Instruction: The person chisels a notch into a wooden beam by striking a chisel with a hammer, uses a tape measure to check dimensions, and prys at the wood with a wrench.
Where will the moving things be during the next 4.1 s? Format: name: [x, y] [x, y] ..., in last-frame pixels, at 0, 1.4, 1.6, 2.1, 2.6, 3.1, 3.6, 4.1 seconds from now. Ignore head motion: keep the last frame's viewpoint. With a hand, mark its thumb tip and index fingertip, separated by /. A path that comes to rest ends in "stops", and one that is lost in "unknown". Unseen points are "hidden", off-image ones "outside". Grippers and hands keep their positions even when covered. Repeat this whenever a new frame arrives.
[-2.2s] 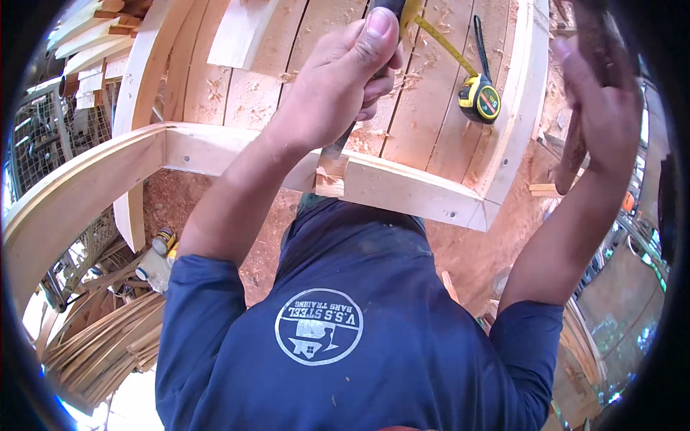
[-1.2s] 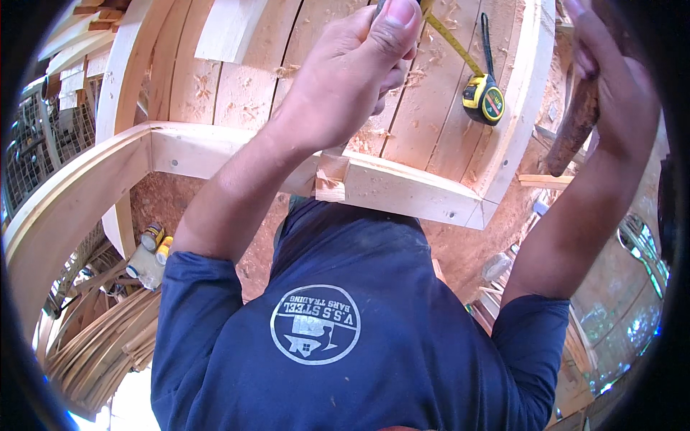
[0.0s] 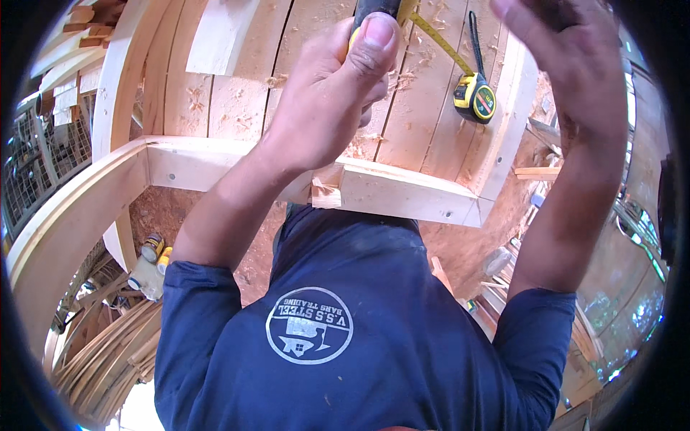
chisel with yellow and black handle: [364, 54] [371, 59] [371, 52] [365, 59] [360, 55] [320, 154] [253, 144] [294, 274]
claw hammer with wooden handle: [561, 22] [554, 89] [509, 27] [496, 15] [524, 150] [464, 187] [463, 185] [461, 177]
left hand: [371, 12]/[387, 69] [379, 32]/[383, 88] [372, 36]/[379, 91] [389, 47]/[386, 91] [431, 87]/[388, 86] [327, 180]/[319, 160] [326, 149]/[241, 98] [340, 306]/[338, 220]
right hand: [517, 31]/outside outside [489, 17]/outside [471, 26]/outside [498, 157]/[511, 123] [451, 205]/[455, 165] [448, 201]/[446, 185] [449, 203]/[445, 185]

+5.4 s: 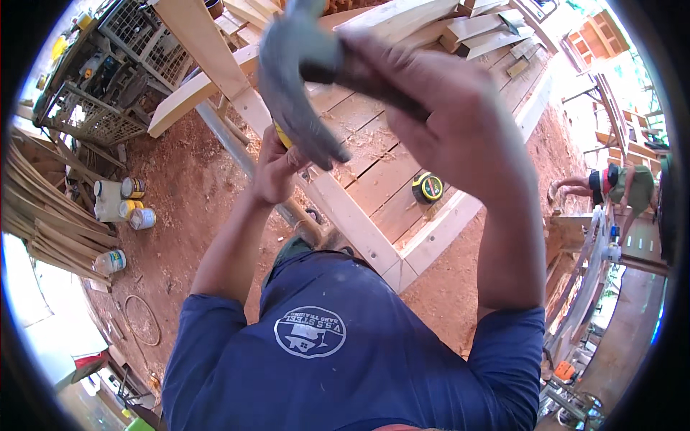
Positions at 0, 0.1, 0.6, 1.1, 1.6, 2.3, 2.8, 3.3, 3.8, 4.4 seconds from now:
chisel with yellow and black handle: [286, 140] [283, 135] [289, 149] [252, 85] [297, 113] [255, 138] [282, 146] [302, 145] [317, 140] [302, 129]
claw hammer with wooden handle: [350, 78] [360, 42] [341, 122] [355, 130] [441, 162] [389, 79] [358, 133] [427, 241] [402, 249] [407, 247]
left hand: [312, 147]/[308, 145] [308, 147]/[306, 145] [308, 160]/[307, 147] [287, 71]/[285, 78] [344, 132]/[319, 128] [317, 169]/[294, 160] [310, 127]/[302, 106] [319, 163]/[327, 147] [309, 158]/[315, 151] [336, 150]/[319, 122]
right hand: [397, 97]/[354, 36] [390, 91]/[346, 23] [367, 123]/[319, 91] [379, 154]/[353, 100] [441, 178]/[443, 136] [416, 120]/[393, 52] [385, 147]/[357, 105] [421, 256]/[433, 226] [396, 264]/[409, 231] [401, 263]/[413, 231]

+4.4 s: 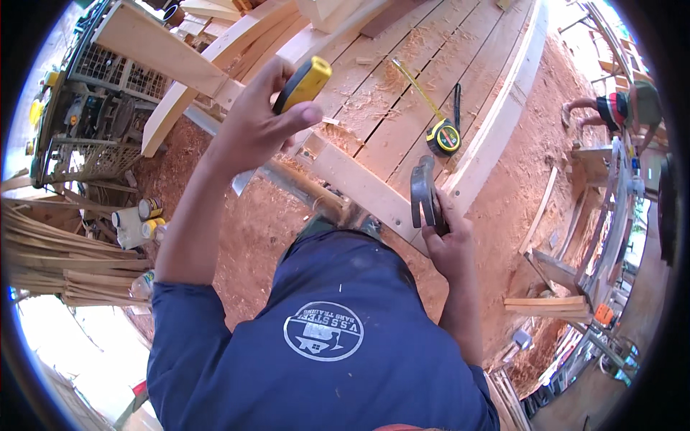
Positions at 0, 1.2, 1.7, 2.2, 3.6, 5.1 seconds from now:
chisel with yellow and black handle: [286, 106] [262, 246] [267, 230] [252, 227] [254, 235] [319, 134]
claw hammer with wooden handle: [431, 207] [295, 321] [259, 332] [241, 295] [198, 304] [230, 298]
left hand: [327, 119]/[304, 93] [247, 275]/[255, 279] [257, 246]/[259, 246] [240, 247]/[244, 242] [247, 244]/[251, 244] [318, 155]/[332, 140]
right hand: [428, 224]/[435, 189] [295, 307]/[302, 312] [253, 312]/[273, 317] [242, 279]/[238, 285] [224, 265]/[224, 267] [238, 280]/[228, 285]

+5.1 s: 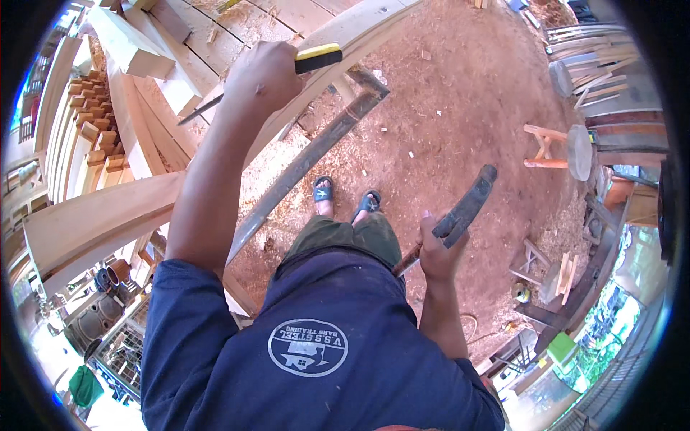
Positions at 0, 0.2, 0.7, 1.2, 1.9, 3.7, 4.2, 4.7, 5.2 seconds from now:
chisel with yellow and black handle: [275, 73] [271, 48] [254, 56] [334, 72] [384, 152] [381, 144] [381, 138] [389, 129] [332, 41]
claw hammer with wooden handle: [447, 228] [450, 220] [503, 148] [488, 122] [477, 166] [452, 232] [451, 233] [455, 215] [479, 189]
left hand: [297, 76]/[285, 63] [293, 49]/[277, 36] [280, 58]/[261, 54] [361, 77]/[347, 62] [421, 170]/[418, 161] [418, 145]/[400, 139] [415, 140]/[406, 133] [410, 144]/[403, 131] [356, 39]/[336, 27]
right hand: [427, 214]/[432, 227] [425, 207]/[433, 219] [484, 140]/[492, 149] [470, 123]/[480, 126] [453, 169]/[462, 169] [422, 212]/[430, 211] [418, 205]/[419, 204] [423, 194]/[433, 210] [452, 170]/[461, 184]

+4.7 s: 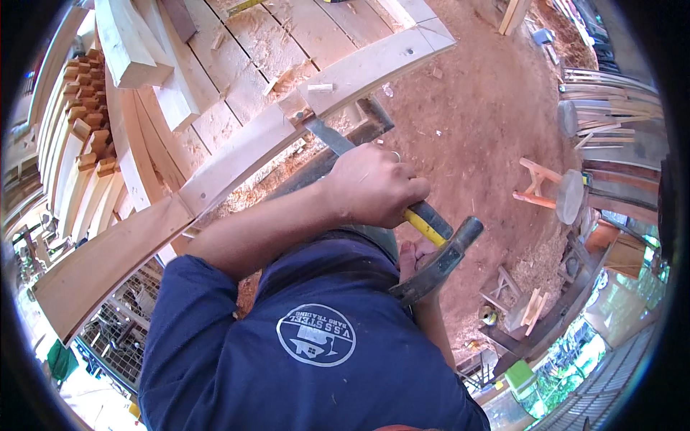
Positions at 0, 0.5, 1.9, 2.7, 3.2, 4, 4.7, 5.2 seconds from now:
chisel with yellow and black handle: [386, 189] [347, 109] [292, 130] [247, 28] [233, 43] [228, 44] [231, 30] [215, 40]
claw hammer with wooden handle: [431, 269] [460, 252] [384, 40] [427, 33] [415, 38] [420, 22] [541, 71] [537, 61]
left hand: [404, 207]/[399, 195] [375, 110]/[355, 93] [296, 124]/[285, 119] [270, 10]/outside outside [221, 4]/[226, 15] outside/[237, 4] [238, 4]/[215, 10]
right hand: [406, 244]/[412, 261] [438, 228]/[444, 244] [406, 62]/[404, 55] [412, 41]/[417, 38] [410, 51]/[415, 49] [446, 42]/[441, 39] [540, 81]/[542, 87] [536, 72]/[539, 78]

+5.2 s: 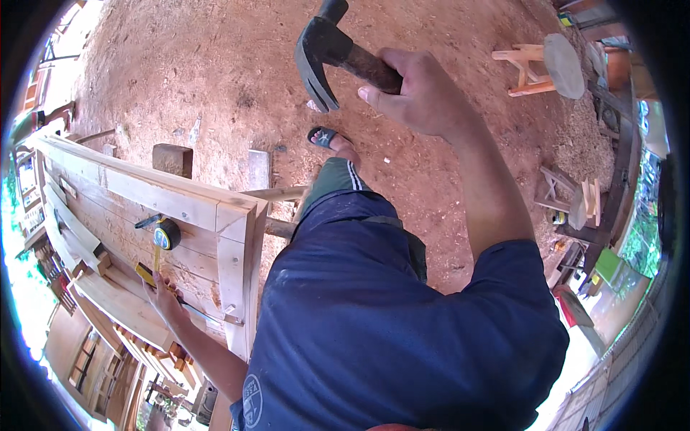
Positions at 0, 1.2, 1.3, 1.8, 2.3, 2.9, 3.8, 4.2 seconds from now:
chisel with yellow and black handle: [170, 293] [174, 293] [174, 293] [175, 294] [170, 301] [174, 339] [159, 309] [184, 293]
claw hammer with wooden handle: [358, 62] [310, 67] [308, 68] [308, 71] [293, 79] [198, 168] [238, 162] [190, 223]
left hand: [154, 271]/[149, 272] [158, 274]/[153, 274] [158, 273]/[153, 274] [159, 276]/[154, 277] [153, 285]/[150, 285] [151, 340]/[149, 337] [137, 317]/[136, 293] [155, 301]/[153, 284]
right hand: [367, 90]/[382, 81] [326, 93]/[344, 81] [326, 93]/[342, 81] [322, 95]/[336, 83] [310, 105]/[327, 91] [218, 187]/[229, 168] [240, 180]/[241, 166] [201, 233]/[194, 220]

